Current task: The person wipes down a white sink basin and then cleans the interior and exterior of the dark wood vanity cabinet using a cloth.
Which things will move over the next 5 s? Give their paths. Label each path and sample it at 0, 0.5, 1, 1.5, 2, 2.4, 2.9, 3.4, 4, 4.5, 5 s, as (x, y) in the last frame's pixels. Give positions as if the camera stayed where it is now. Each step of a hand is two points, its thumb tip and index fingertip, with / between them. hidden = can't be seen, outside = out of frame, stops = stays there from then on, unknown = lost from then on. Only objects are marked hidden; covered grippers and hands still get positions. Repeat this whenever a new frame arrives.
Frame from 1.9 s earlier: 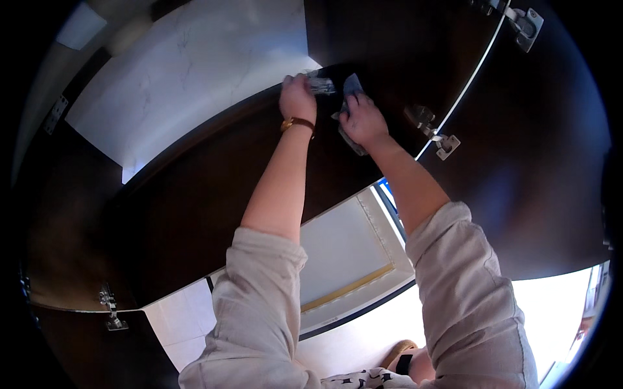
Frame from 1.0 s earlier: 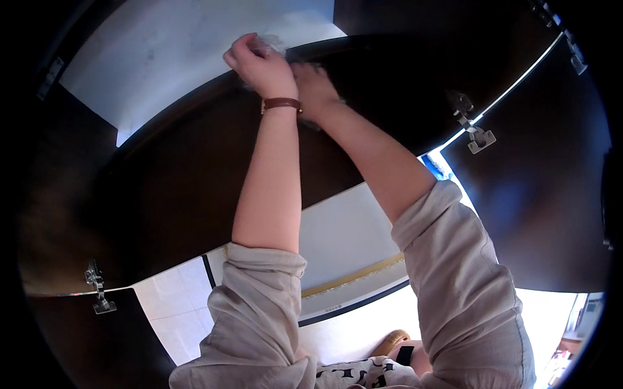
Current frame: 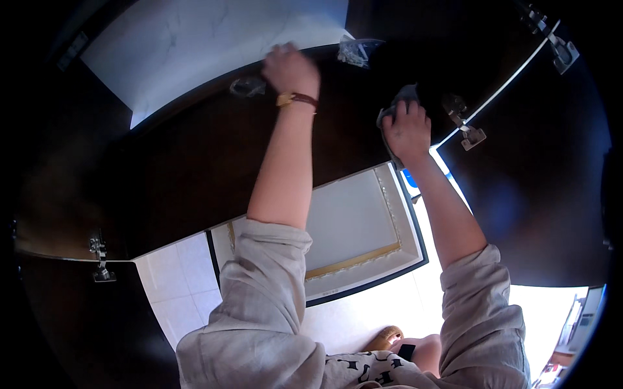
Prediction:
gray cleaning cloth: (399, 109) (367, 106) (348, 100) (400, 107) (393, 142) (349, 127) (295, 73) (310, 106) (146, 142) (170, 104) (247, 82)
small clear plastic packet: (247, 88) (368, 63) (380, 71) stops
left hand: (304, 61)/(289, 47) (366, 72)/(359, 48) (324, 66)/(323, 63) (342, 87)/(336, 82) (333, 101)/(327, 91) (354, 154)/(353, 132) (318, 84)/(309, 70) (304, 138)/(307, 119) (155, 148)/(147, 145) (188, 105)/(173, 98) (232, 105)/(242, 88)
right hand: (389, 115)/(402, 102) (352, 125)/(365, 112) (344, 91)/(351, 76) (390, 110)/(398, 97) (375, 153)/(390, 141) (362, 130)/(354, 124) (386, 167)/(385, 136) (386, 165)/(383, 136) (381, 168)/(391, 138) (377, 165)/(386, 137) (378, 164)/(385, 137)

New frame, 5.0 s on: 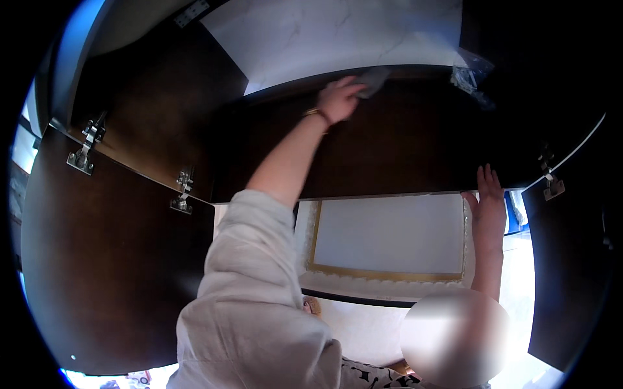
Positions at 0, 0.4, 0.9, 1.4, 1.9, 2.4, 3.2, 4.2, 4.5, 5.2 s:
gray cleaning cloth: (368, 83) (239, 109) (431, 132) (242, 142) (450, 109) (283, 134) (226, 164) (440, 179) (299, 171) (236, 142)
left hand: (350, 99)/(363, 86) (249, 119)/(240, 111) (421, 163)/(424, 141) (259, 155)/(245, 143) (450, 133)/(453, 119) (279, 161)/(284, 146) (238, 172)/(230, 156) (418, 163)/(423, 168) (279, 154)/(291, 150) (249, 141)/(242, 129)

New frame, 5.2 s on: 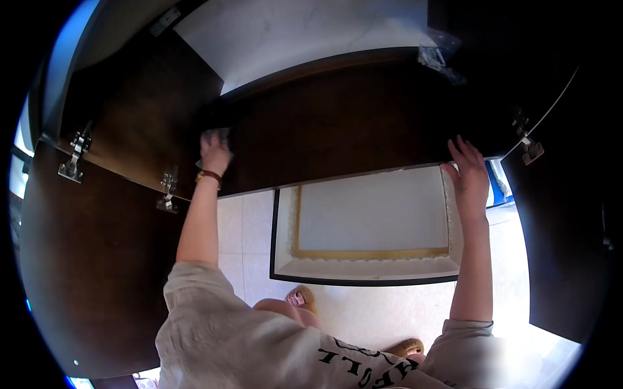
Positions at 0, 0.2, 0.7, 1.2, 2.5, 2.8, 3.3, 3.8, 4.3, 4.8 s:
gray cleaning cloth: (216, 142) (232, 114) (422, 116) (217, 169) (527, 73) (508, 37) (479, 50) outside (462, 79) (506, 78)
left hand: (228, 139)/(221, 128) (249, 111)/(242, 102) (432, 134)/(444, 120) (226, 175)/(223, 152) (520, 79)/(520, 60) (511, 24)/(494, 7) (483, 26)/(467, 8) outside (466, 43)/(449, 45) (504, 83)/(503, 56)
right hand: (446, 165)/(452, 142) (447, 165)/(452, 142) (445, 163)/(454, 142) (459, 166)/(472, 150) (457, 157)/(463, 147) (458, 158)/(464, 149) (457, 160)/(466, 151) (457, 164)/(463, 153) (453, 160)/(461, 154) (451, 157)/(459, 144)

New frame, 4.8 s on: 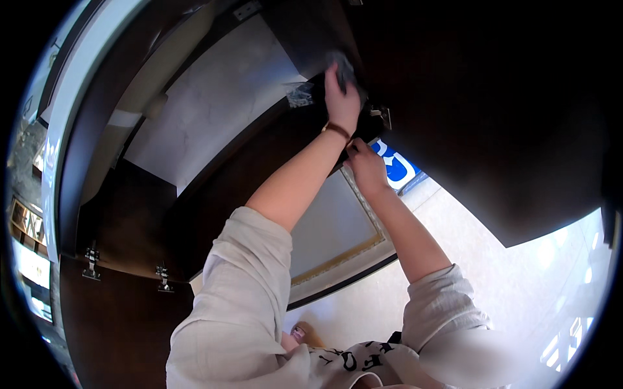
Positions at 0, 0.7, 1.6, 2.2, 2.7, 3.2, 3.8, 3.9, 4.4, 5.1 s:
gray cleaning cloth: (347, 76) (355, 116) (208, 259) (157, 233) (125, 214) (127, 226) (144, 204) (159, 210) (175, 247) (152, 217)
left hand: (347, 82)/(334, 62) (353, 118)/(357, 108) (208, 265)/(205, 253) (169, 237)/(168, 227) (139, 210)/(138, 204) (140, 221)/(136, 212) (155, 199)/(154, 191) (170, 208)/(170, 200) (186, 244)/(185, 238) (164, 214)/(162, 206)
right hand: (348, 164)/(349, 150) (353, 162)/(353, 153) (296, 199)/(282, 188) (262, 226)/(255, 213) (263, 224)/(255, 212) (263, 223)/(256, 211) (262, 218)/(257, 211) stops

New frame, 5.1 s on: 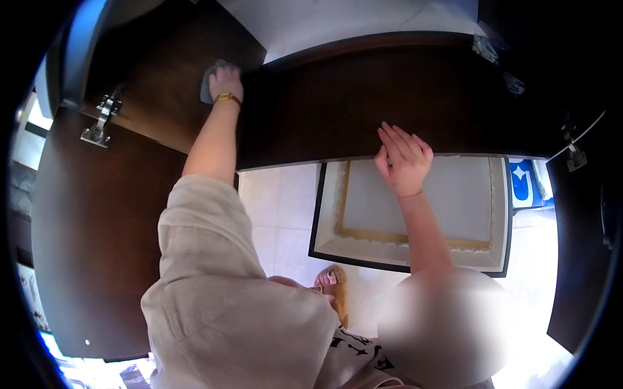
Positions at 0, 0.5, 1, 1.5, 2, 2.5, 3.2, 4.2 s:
gray cleaning cloth: (214, 80) (241, 94) (259, 173) (327, 114) (265, 130) (424, 105) (338, 62) (333, 131)
left hand: (232, 80)/(233, 71) (261, 95)/(260, 87) (264, 170)/(256, 161) (349, 119)/(345, 100) (289, 132)/(276, 113) (431, 127)/(440, 103) (369, 59)/(350, 48) (351, 148)/(347, 121)
right hand: (386, 144)/(383, 133) (392, 147)/(387, 134) (388, 145)/(386, 132) (392, 149)/(390, 127) (475, 141)/(480, 120) (474, 143)/(478, 120) (477, 148)/(479, 127) (480, 148)/(479, 139)

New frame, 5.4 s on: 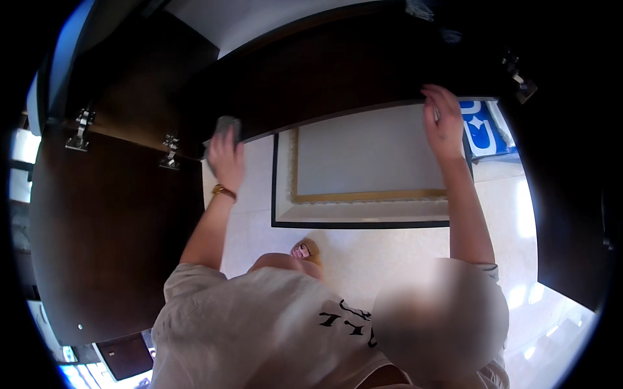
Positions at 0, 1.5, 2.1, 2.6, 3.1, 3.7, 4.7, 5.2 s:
gray cleaning cloth: (224, 134) (81, 196) (137, 185) (123, 148) (93, 174) (93, 202) (80, 125) (162, 141)
left hand: (246, 143)/(238, 124) (115, 190)/(101, 164) (156, 189)/(147, 168) (144, 146)/(139, 128) (109, 176)/(102, 149) (112, 206)/(99, 180) (98, 107)/(94, 94) (180, 139)/(175, 124)
right hand: (432, 99)/(429, 93) (440, 108)/(431, 91) (439, 111)/(432, 92) (441, 113)/(431, 93) (441, 112)/(430, 91) (441, 113)/(430, 92) stops

